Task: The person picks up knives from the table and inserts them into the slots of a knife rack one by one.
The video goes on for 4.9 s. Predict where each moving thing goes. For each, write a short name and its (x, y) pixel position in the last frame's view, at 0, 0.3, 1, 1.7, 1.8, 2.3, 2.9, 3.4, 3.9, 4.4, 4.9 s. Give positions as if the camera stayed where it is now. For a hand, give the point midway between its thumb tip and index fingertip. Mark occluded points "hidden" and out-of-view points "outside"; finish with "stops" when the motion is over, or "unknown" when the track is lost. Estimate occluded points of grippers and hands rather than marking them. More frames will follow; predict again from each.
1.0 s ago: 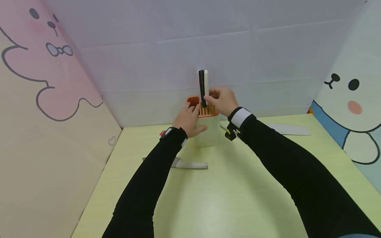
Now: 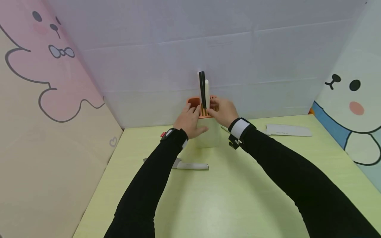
white-handled steel chef's knife: (179, 164) (179, 164) (179, 164) (179, 164) (178, 164) (179, 164) (188, 165) (213, 168) (230, 170) (231, 170) (234, 168)
left hand: (203, 117) (203, 117) (203, 115) (169, 143) (167, 151) (168, 167) (176, 172) (193, 175) (208, 179) (208, 174) (197, 162)
right hand: (206, 106) (208, 105) (202, 156) (201, 167) (200, 168) (201, 168) (212, 169) (238, 172) (254, 174) (250, 173) (253, 176)

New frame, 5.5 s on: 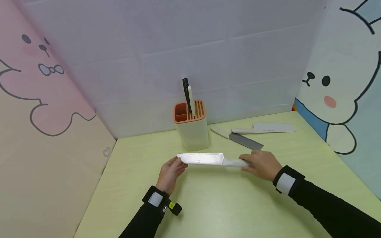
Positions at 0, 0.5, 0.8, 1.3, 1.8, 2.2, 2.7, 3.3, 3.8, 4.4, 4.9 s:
white-handled steel chef's knife: (219, 160) (219, 159) (219, 158) (220, 147) (225, 143) (227, 144) (233, 139) (233, 121) (224, 89) (214, 69) (205, 70)
left hand: (180, 157) (185, 158) (185, 158) (185, 155) (191, 156) (193, 158) (184, 156) (170, 127) (184, 117) (192, 112) (193, 111)
right hand: (241, 166) (242, 165) (242, 158) (243, 143) (232, 137) (231, 138) (239, 132) (237, 111) (225, 79) (212, 62) (203, 63)

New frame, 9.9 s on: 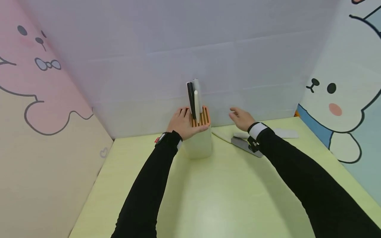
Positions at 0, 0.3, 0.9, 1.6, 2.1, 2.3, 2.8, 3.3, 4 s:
cream-handled gray cleaver: (238, 142) (238, 142) (235, 141) (240, 149) (242, 152) (243, 152) (242, 152) (236, 147) (239, 129)
right hand: (229, 112) (243, 136) (234, 149) (238, 160) (233, 152) (235, 152) (233, 150) (234, 144) (232, 122)

